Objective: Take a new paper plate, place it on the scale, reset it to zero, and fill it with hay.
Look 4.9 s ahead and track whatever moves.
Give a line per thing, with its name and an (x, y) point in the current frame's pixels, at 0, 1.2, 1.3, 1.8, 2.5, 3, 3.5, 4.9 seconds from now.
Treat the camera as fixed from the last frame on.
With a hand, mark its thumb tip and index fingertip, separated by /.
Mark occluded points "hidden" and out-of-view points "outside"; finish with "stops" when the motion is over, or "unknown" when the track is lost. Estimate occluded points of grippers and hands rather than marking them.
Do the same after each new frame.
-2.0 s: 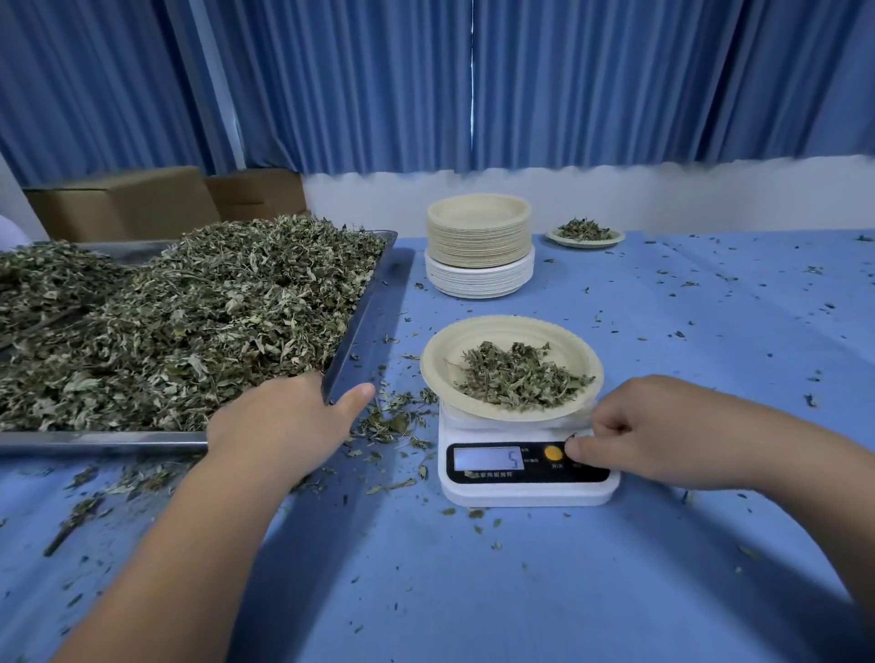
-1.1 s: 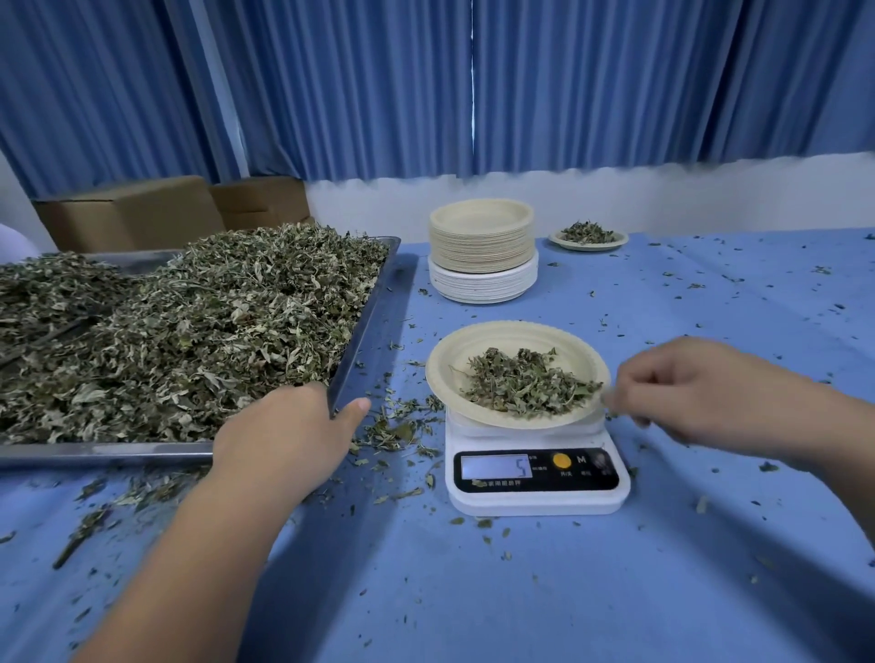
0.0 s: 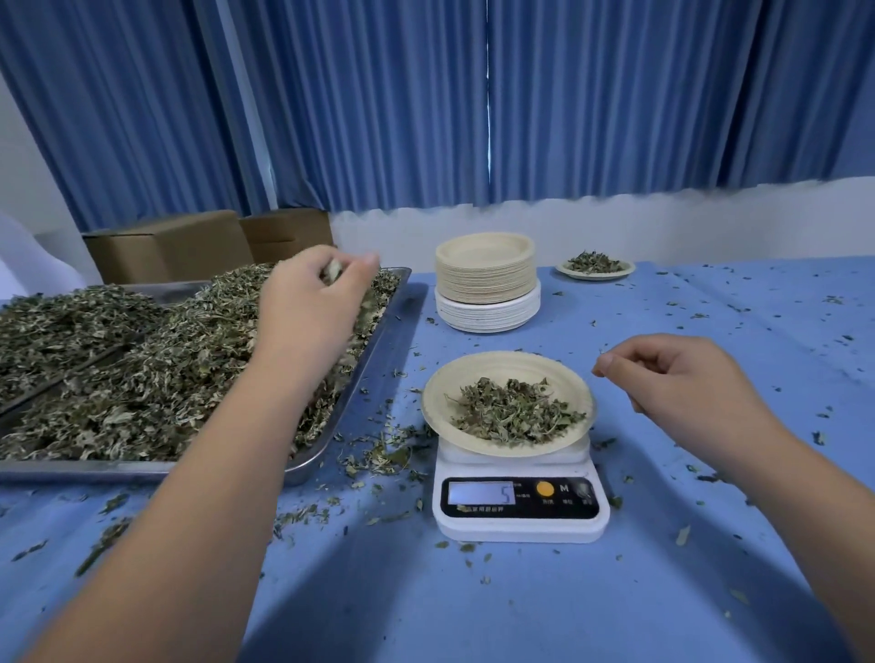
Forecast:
left hand: (370, 247)/(369, 278) (413, 432)/(434, 415) (420, 438)/(441, 417) (381, 447)/(411, 444) (309, 360)/(340, 348) (422, 355)/(434, 343) (499, 414)/(529, 380) (297, 347)/(299, 343)

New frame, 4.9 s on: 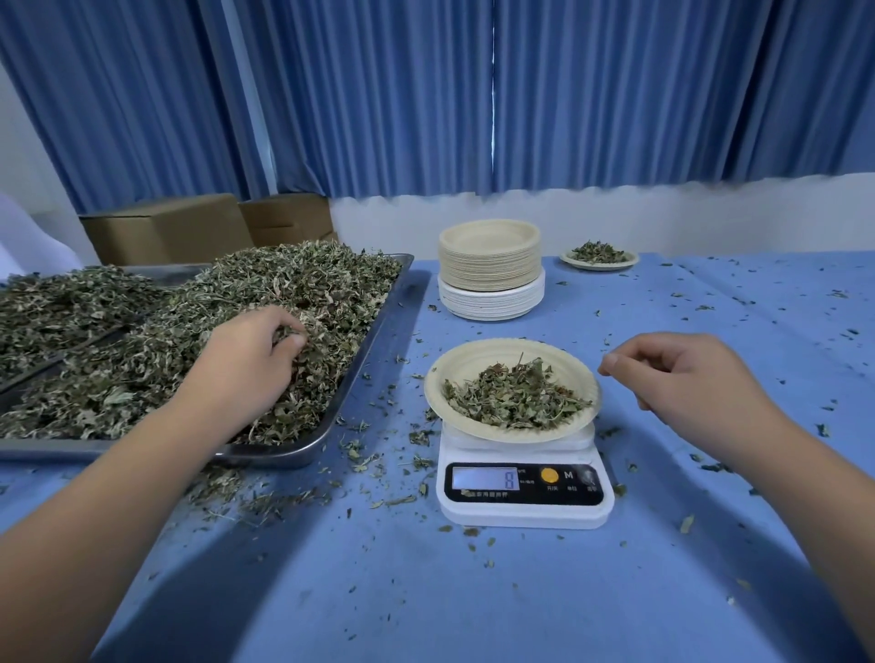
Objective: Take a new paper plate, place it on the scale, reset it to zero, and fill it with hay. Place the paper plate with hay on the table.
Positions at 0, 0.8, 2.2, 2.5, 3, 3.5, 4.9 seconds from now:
beige paper plate: (511, 390) (511, 390) (626, 336) (637, 312) (629, 295) (622, 290) (622, 290)
left hand: (297, 330)/(300, 327) (386, 300)/(381, 328) (423, 320)/(451, 334) (420, 320)/(450, 337) (423, 320)/(449, 340) stops
right hand: (605, 357)/(606, 381) (602, 359)/(603, 383) (667, 353)/(667, 359) (661, 320)/(671, 320) (641, 295)/(651, 293) (614, 277)/(613, 280) (503, 237)/(491, 239)

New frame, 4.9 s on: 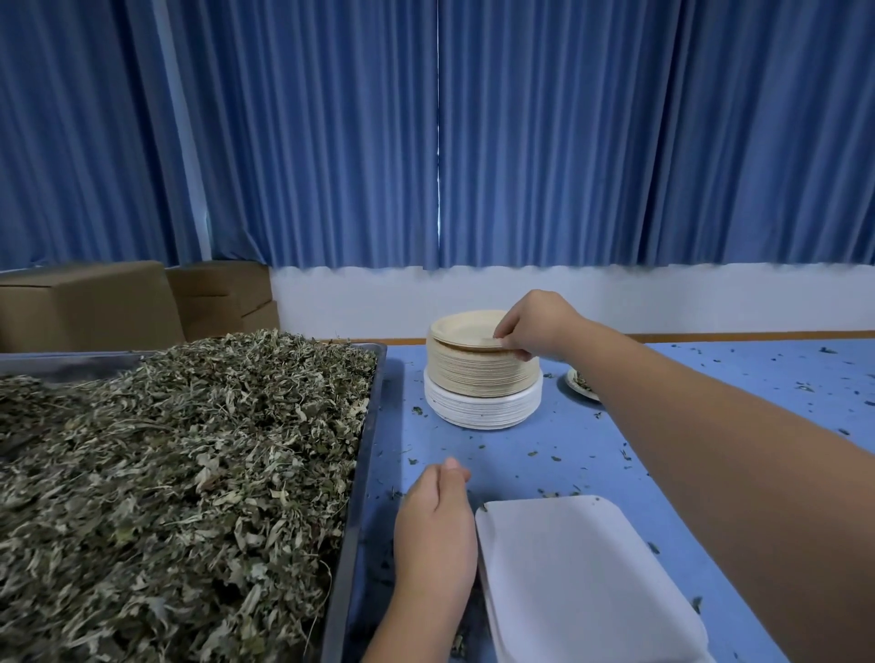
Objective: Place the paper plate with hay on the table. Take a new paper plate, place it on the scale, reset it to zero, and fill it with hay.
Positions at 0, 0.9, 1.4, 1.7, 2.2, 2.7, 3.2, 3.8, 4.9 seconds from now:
beige paper plate: (479, 329) (497, 363) (593, 563) (597, 586) stops
handful of hay: hidden hidden hidden hidden hidden hidden (293, 599) (453, 469) (587, 597)
left hand: (443, 453)/(475, 469) (428, 445)/(452, 465) (404, 441)/(423, 437) (431, 463)/(444, 462) (361, 550)/(310, 603) (356, 605)/(304, 615) (347, 582)/(299, 623) (476, 406)/(440, 441) (460, 449)/(465, 422)
right hand: (512, 339)/(498, 341) (541, 408)/(528, 409) (686, 624)/(674, 635) (692, 641)/(668, 644) (697, 561)/(712, 592) (706, 547)/(704, 567) (709, 537)/(719, 562) (708, 530)/(702, 544) (707, 533)/(710, 553)

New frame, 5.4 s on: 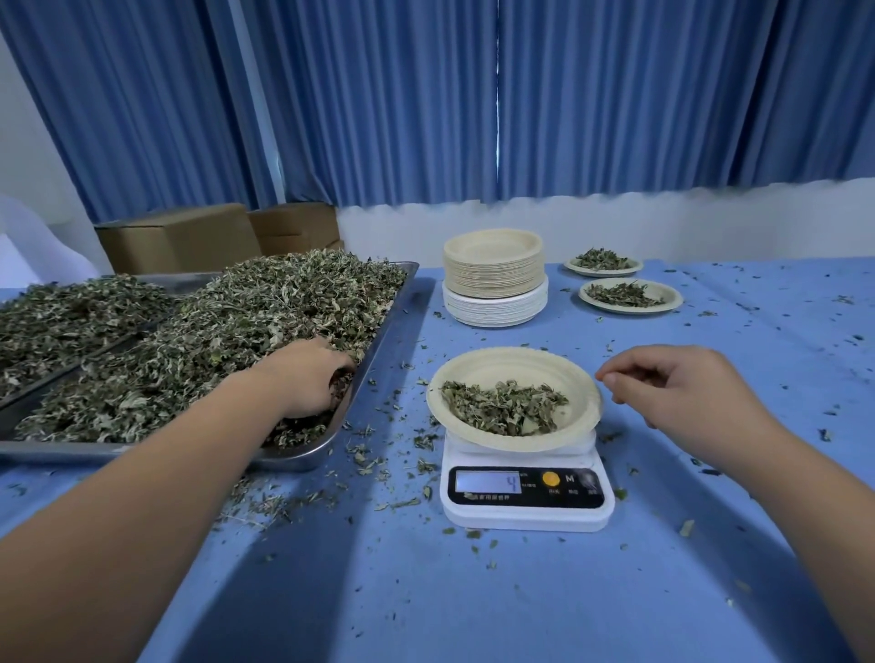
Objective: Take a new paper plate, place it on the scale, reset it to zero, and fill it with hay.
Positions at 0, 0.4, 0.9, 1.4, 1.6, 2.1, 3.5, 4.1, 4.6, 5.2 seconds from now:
handful of hay: hidden hidden hidden (317, 383) (315, 380) (418, 321) (506, 376) hidden hidden hidden
left hand: (325, 390)/(352, 359) (319, 380)/(343, 380) (314, 396)/(338, 401) (320, 369)/(329, 372) (329, 368)/(310, 377) (430, 283)/(431, 298) (355, 344)/(358, 341) (434, 354)/(437, 345) (521, 353)/(543, 333) (518, 363)/(536, 358)
right hand: (608, 375)/(597, 382) (609, 376)/(598, 383) (611, 376)/(600, 385) (616, 376)/(603, 383) (613, 377)/(602, 384) (617, 372)/(604, 377) (624, 357)/(614, 380) (600, 371)/(599, 397) (614, 356)/(611, 383) (622, 347)/(620, 374)

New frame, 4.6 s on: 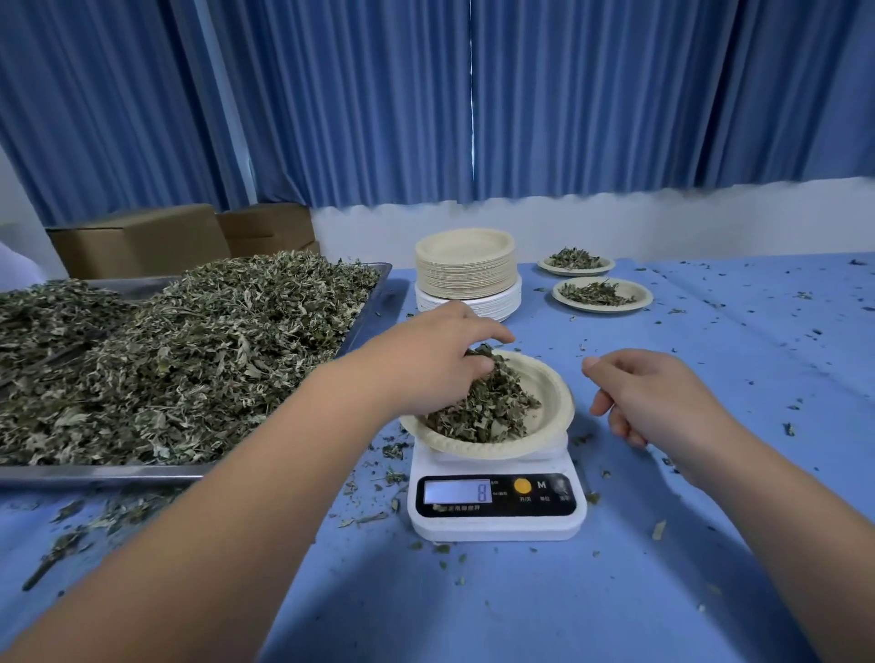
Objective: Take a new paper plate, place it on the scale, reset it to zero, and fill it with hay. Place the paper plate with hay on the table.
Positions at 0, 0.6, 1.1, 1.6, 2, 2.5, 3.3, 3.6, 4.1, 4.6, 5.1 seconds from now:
beige paper plate: (489, 403) (489, 403) (489, 403) (489, 403) (489, 403) (489, 403) (507, 387) (552, 358) (636, 357) (632, 346) (607, 345)
pinch of hay: hidden (481, 361) (472, 320) (311, 318) (281, 375) hidden hidden hidden hidden hidden hidden
left hand: (493, 356)/(515, 335) (490, 366)/(508, 360) (465, 311)/(482, 299) (304, 312)/(309, 293) (279, 352)/(288, 336) (287, 354)/(294, 350) (411, 360)/(420, 393) (399, 347)/(429, 360) (395, 365)/(413, 379) (399, 366)/(415, 384) (404, 372)/(417, 378)
right hand: (586, 357)/(584, 384) (595, 348)/(592, 374) (598, 351)/(594, 374) (595, 353)/(591, 376) (590, 361)/(584, 384) (585, 364)/(578, 385) (579, 379)/(571, 387) (621, 367)/(617, 372) (682, 378)/(683, 378) (663, 370)/(666, 371) (625, 362)/(623, 365)

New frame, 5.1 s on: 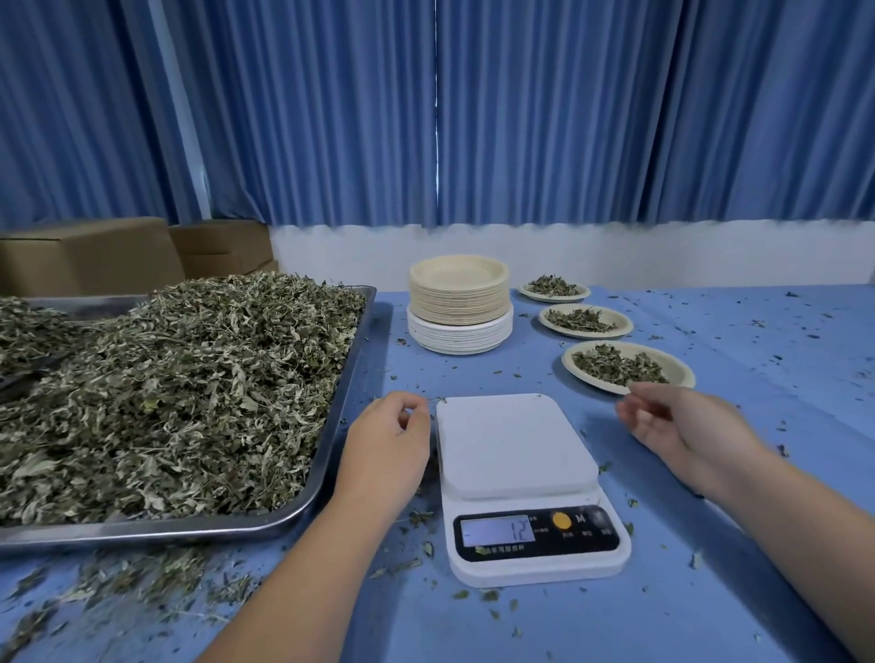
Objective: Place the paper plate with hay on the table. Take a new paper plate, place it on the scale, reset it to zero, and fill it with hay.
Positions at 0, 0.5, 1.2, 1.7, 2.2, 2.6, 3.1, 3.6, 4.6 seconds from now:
beige paper plate: (459, 273) (459, 273) (443, 271) (449, 269) (447, 268) (448, 266) (441, 272) (444, 269) (486, 396)
left hand: (419, 402)/(435, 409) (394, 408)/(419, 405) (398, 402)/(417, 406) (399, 406)/(419, 410) (402, 404)/(422, 406) stops
right hand: (630, 389)/(627, 391) (477, 286)/(479, 283) (462, 294)/(454, 295) (455, 272)/(457, 269) (457, 271)/(456, 270) (467, 266)/(459, 270) (468, 284)/(466, 290) (463, 276)/(460, 281) (546, 435)/(517, 436)

